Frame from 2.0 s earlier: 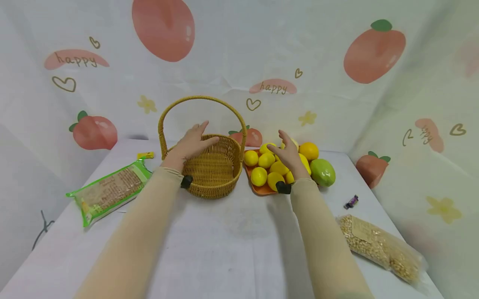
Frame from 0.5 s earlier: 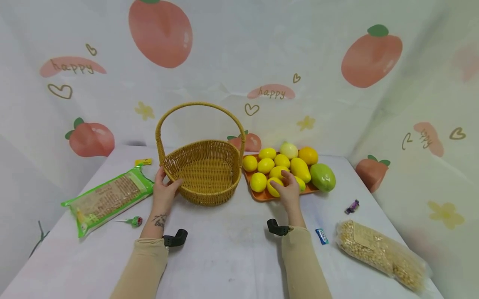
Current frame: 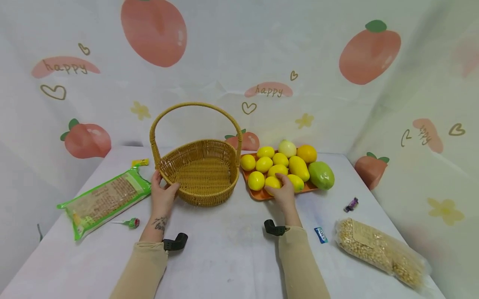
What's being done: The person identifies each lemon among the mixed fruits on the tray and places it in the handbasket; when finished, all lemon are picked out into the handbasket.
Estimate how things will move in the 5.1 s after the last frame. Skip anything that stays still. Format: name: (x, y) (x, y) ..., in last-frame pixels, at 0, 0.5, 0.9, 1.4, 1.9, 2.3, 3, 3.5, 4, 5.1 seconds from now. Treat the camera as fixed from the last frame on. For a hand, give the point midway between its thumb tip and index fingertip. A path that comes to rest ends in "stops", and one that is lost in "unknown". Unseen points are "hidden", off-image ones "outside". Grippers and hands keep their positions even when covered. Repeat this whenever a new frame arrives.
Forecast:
yellow lemon: (273, 184) (274, 184) (271, 177) (226, 164) (204, 157) (211, 181) stops
yellow lemon: (296, 183) (296, 183) (296, 183) (296, 183) (296, 183) (296, 183) (296, 183) (291, 182) (291, 181) (216, 163)
right hand: (269, 181) (270, 182) (269, 173) (225, 159) (203, 151) (229, 156) (294, 170) (289, 177) (289, 178) (215, 159)

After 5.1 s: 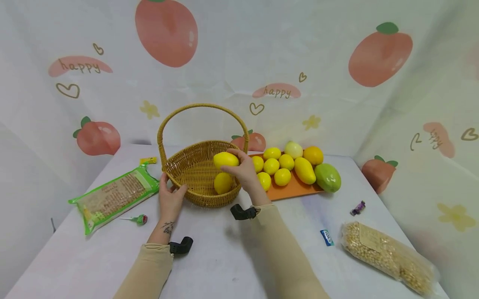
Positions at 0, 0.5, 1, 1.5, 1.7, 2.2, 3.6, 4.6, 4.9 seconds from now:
yellow lemon: (226, 161) (192, 182) stops
yellow lemon: (263, 181) (263, 181) (263, 181) (262, 180) (261, 179) (268, 180) (209, 167) (198, 164) (198, 164)
right hand: (222, 159) (207, 157) (253, 162) (257, 174) (255, 177) (263, 178) (203, 162) (284, 164) (284, 169)

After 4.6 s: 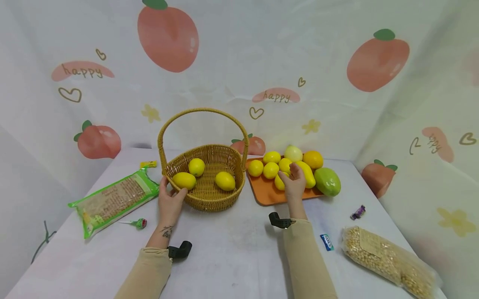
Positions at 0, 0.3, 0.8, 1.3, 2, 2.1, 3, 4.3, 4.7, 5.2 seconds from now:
yellow lemon: (281, 181) (282, 180) (283, 179) (274, 171) (222, 166) (217, 165) (209, 177) stops
yellow lemon: (271, 170) (271, 170) (271, 170) (271, 170) (271, 170) (271, 170) (271, 170) (275, 166) (274, 162) (238, 175)
right hand: (284, 167) (284, 173) (280, 175) (271, 167) (215, 165) (210, 163) (265, 160) (274, 162) (269, 159) (231, 173)

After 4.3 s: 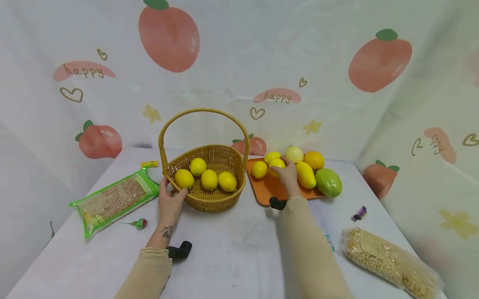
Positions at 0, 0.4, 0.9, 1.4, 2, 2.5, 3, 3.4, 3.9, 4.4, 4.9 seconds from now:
yellow lemon: (276, 166) (275, 163) (239, 176) (217, 195) stops
yellow lemon: (259, 169) (259, 169) (259, 169) (259, 169) (259, 169) (258, 168) (257, 167) (267, 159) (265, 171) (219, 177) (198, 183)
right hand: (275, 162) (270, 159) (231, 174) (219, 173) (264, 161) (257, 165) (255, 165) (265, 157) (259, 169) (212, 176) (219, 166)

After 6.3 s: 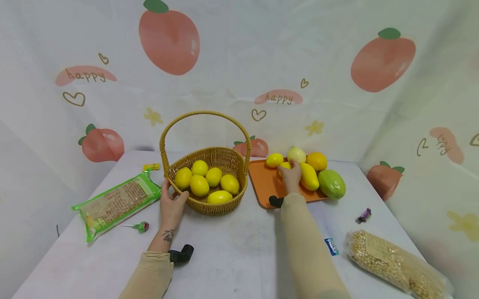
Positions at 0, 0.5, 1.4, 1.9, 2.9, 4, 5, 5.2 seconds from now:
yellow lemon: (285, 169) (285, 169) (259, 179) (223, 178) (215, 181) stops
right hand: (284, 163) (283, 166) (254, 176) (215, 177) (265, 156) (262, 161) (271, 157) (272, 160)

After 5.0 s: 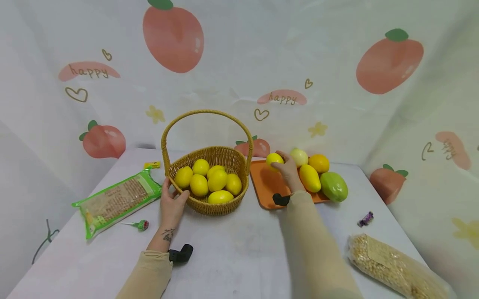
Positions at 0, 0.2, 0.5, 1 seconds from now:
yellow lemon: (275, 161) (276, 164) (268, 180) (222, 184)
right hand: (273, 158) (274, 161) (264, 178) (217, 183)

